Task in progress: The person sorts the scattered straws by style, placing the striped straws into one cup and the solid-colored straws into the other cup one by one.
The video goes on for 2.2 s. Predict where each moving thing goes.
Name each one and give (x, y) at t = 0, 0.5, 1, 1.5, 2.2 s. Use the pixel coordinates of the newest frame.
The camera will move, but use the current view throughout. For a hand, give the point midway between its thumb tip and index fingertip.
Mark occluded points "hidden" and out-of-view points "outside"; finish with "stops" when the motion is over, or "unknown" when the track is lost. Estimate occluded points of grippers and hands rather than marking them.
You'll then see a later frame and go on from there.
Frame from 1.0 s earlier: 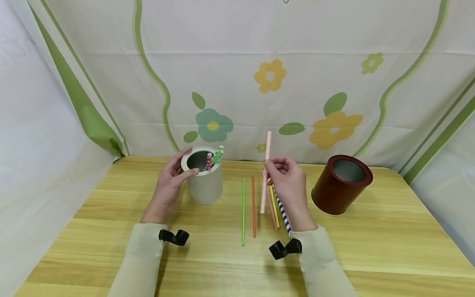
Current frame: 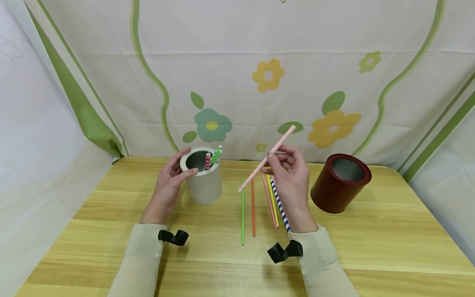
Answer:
pale pink patterned paper straw: (266, 159) (267, 153) (255, 146) (242, 145) (225, 151)
right hand: (272, 151) (274, 149) (262, 143) (248, 141) (229, 147)

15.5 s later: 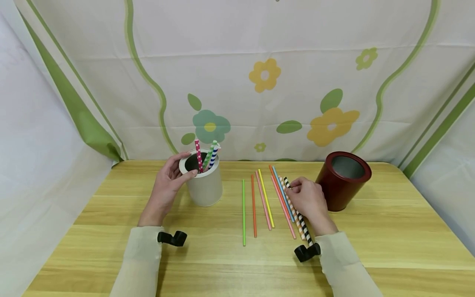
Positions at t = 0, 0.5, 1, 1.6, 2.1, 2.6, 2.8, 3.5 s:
black and white striped straw: (298, 212) (298, 207) (297, 202) (295, 197) (290, 189) (288, 178) (286, 175) (267, 158)
right hand: (290, 190) (290, 182) (290, 175) (292, 171) (298, 164) (302, 161) (303, 160) (288, 147)

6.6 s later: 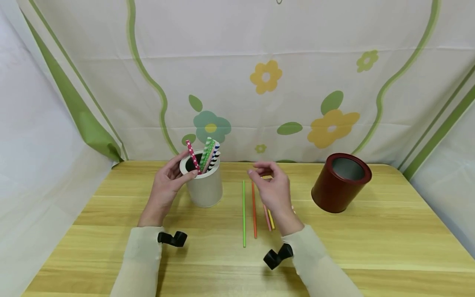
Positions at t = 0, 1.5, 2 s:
right hand: (252, 169) (285, 195) (284, 196)

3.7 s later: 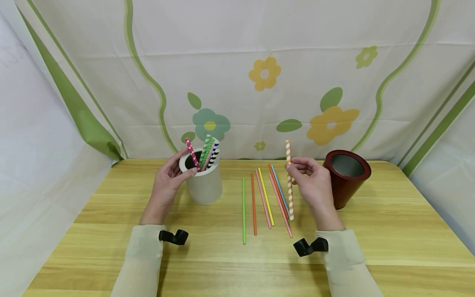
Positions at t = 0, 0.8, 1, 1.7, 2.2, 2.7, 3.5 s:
orange and white striped straw: (289, 181) (292, 173) (292, 172) (289, 167) (284, 159) (260, 147) (222, 149)
right hand: (289, 164) (296, 156) (297, 156) (298, 156) (295, 152) (270, 139) (224, 146)

